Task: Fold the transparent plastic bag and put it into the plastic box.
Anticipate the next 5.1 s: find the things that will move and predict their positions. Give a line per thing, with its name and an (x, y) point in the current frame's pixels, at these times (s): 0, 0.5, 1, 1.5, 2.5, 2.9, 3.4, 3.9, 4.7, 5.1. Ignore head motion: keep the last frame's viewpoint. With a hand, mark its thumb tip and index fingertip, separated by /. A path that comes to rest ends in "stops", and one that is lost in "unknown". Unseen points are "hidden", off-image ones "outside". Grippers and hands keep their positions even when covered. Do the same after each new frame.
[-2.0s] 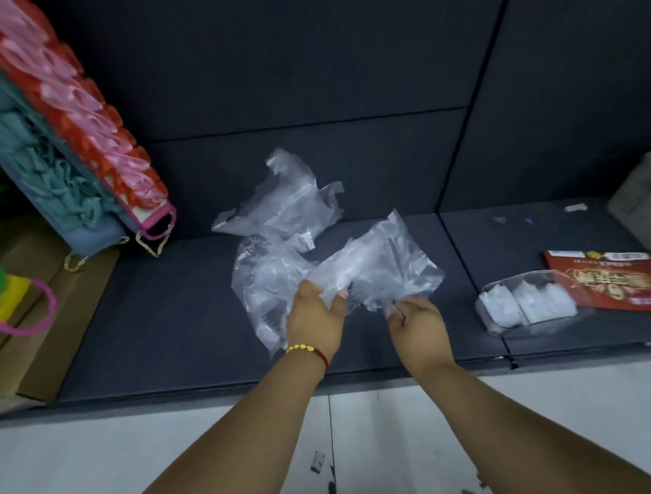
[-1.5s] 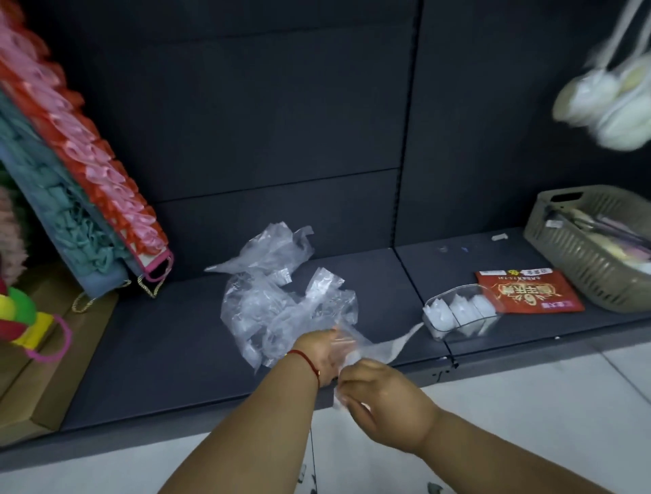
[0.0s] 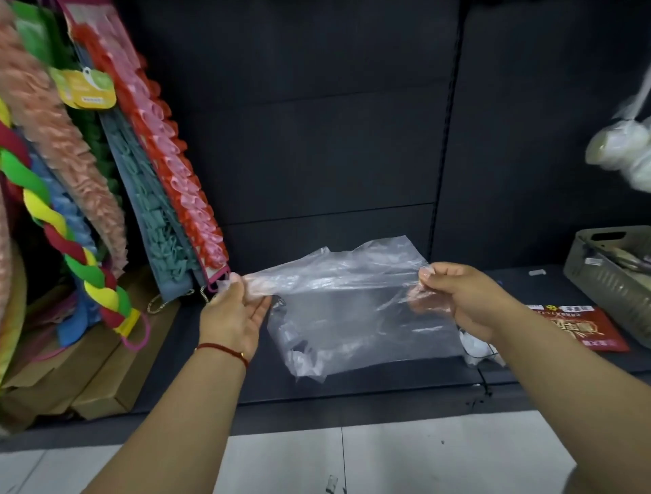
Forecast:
transparent plastic bag: (356, 300) (360, 310) (354, 309) (355, 306) (363, 293) (360, 299) (343, 297) (345, 291) (343, 279) (347, 291)
left hand: (237, 272)/(248, 272) (302, 299)/(286, 289) (301, 307)/(296, 286) (296, 295)/(299, 289) (316, 296)/(275, 240) (318, 310)/(318, 292) (302, 308)/(299, 289) (300, 311)/(299, 273) (293, 296)/(289, 275) (293, 295)/(291, 299)
right hand: (418, 274)/(417, 288) (417, 264)/(422, 273) (408, 284)/(403, 264) (409, 271)/(406, 268) (427, 241)/(434, 236) (419, 247)/(426, 239) (395, 282)/(392, 274) (402, 278)/(401, 255) (403, 276)/(402, 252) (407, 274)/(408, 272)

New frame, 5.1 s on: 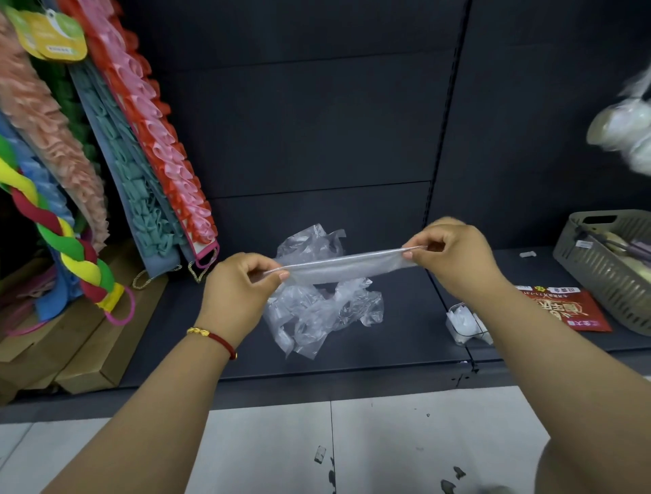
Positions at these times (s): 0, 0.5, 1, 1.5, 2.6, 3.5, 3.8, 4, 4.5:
transparent plastic bag: (342, 267) (362, 338) (341, 310) (332, 305) (352, 326) (360, 312) (359, 307) (360, 299) (336, 266)
left hand: (284, 270)/(283, 274) (368, 311)/(374, 303) (331, 268)/(335, 275) (301, 248)/(300, 273) (327, 265)/(335, 281) (346, 285)/(345, 267) (340, 286)/(330, 261) (359, 301)/(361, 296) (337, 283)/(343, 278)
right hand: (404, 251)/(405, 248) (370, 259)/(366, 259) (332, 302)/(355, 310) (330, 307)/(356, 318) (338, 278)/(346, 297) (347, 276)/(355, 285) (345, 278)/(357, 281) (348, 270)/(361, 273) (360, 256)/(338, 321)

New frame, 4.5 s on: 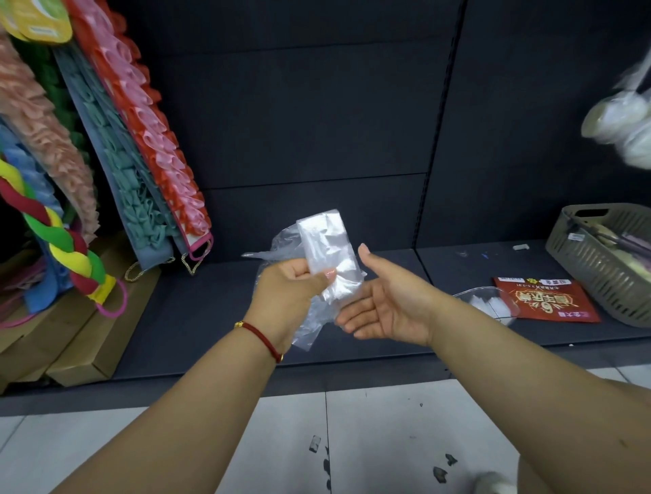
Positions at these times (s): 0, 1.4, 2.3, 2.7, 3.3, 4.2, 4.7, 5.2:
transparent plastic bag: (332, 257) (332, 275) (362, 257) (398, 274) (496, 280) (520, 310) (534, 292) (519, 291)
left hand: (332, 273)/(339, 268) (332, 276)/(328, 279) (359, 259)/(357, 272) (389, 257)/(399, 261) (476, 238)/(476, 278) (521, 276)/(515, 294) (484, 295)/(479, 294) (509, 311)/(506, 300)
right hand: (356, 247)/(333, 312) (343, 309)/(342, 272) (368, 268)/(379, 277) (402, 242)/(409, 249) (507, 242)/(507, 269) (521, 296)/(525, 303) (544, 291)/(541, 294) (530, 291)/(530, 300)

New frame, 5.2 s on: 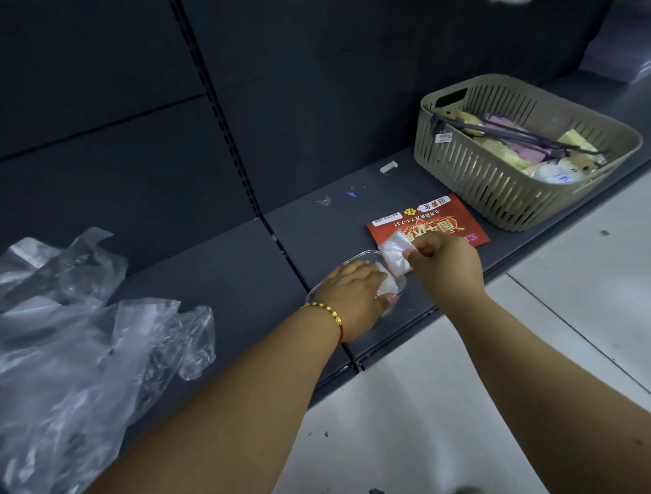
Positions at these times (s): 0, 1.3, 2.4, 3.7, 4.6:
transparent plastic bag: (397, 253) (376, 279) hidden hidden hidden
transparent plastic bag with handles: (132, 362) (132, 362) (132, 362) outside hidden
left hand: (391, 290)/(385, 266) (396, 307)/(395, 297) (245, 330)/(225, 313) unknown
right hand: (411, 249)/(413, 262) (387, 273)/(389, 281) (339, 263)/(350, 272) unknown

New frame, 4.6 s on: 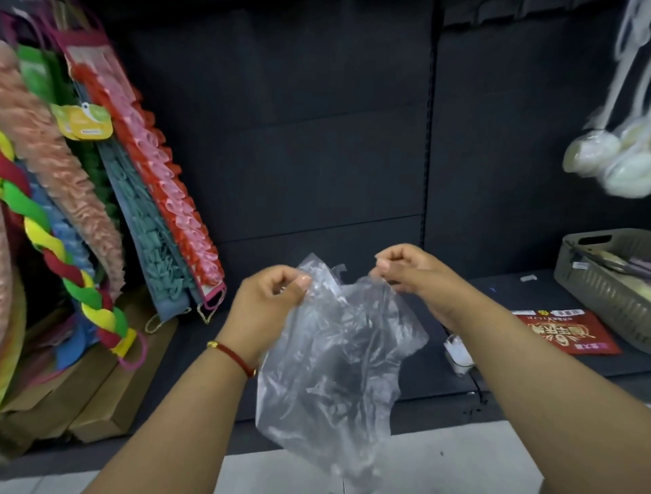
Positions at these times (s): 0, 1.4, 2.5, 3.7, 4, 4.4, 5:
transparent plastic bag with handles: (336, 362) (329, 339) (318, 332) (330, 341) (346, 334) (336, 320) (323, 323)
left hand: (306, 276)/(313, 286) (265, 286)/(276, 290) (259, 280)/(278, 274) (267, 304)/(281, 301) (278, 302)/(290, 309) (272, 289)/(280, 291) (244, 268)/(258, 279)
right hand: (374, 263)/(370, 263) (411, 269)/(419, 249) (397, 272)/(385, 283) (412, 268)/(404, 256) (412, 282)/(437, 239) (442, 246)/(443, 240) (425, 266)/(427, 254)

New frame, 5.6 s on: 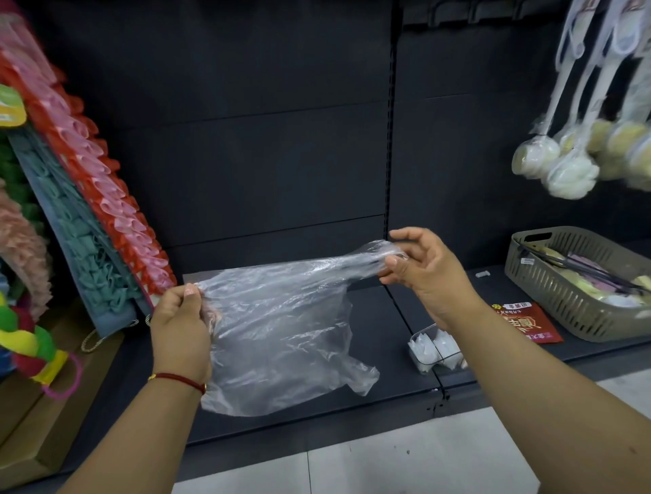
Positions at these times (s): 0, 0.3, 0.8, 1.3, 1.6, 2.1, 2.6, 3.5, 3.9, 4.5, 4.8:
transparent plastic bag with handles: (280, 331) (282, 335) (291, 337) (297, 328) (326, 311) (284, 322) (268, 317) (285, 306) (293, 327) (299, 322) (296, 314)
left hand: (190, 286)/(203, 295) (195, 289)/(208, 300) (194, 283)/(210, 296) (201, 269)/(217, 279) (272, 306)/(278, 318) (205, 288)/(212, 305) (195, 271)/(203, 280) (198, 283)/(207, 299) (224, 299)/(224, 275) (228, 295)/(231, 300) (217, 280)/(223, 292)
right hand: (385, 258)/(389, 238) (387, 255)/(380, 269) (398, 253)/(415, 256) (344, 302)/(350, 310) (368, 272)/(370, 280) (358, 329)/(351, 340) (388, 360)/(381, 340) (355, 266)/(373, 248) (346, 268)/(350, 241) (351, 278)/(354, 283) (358, 259)/(361, 278)

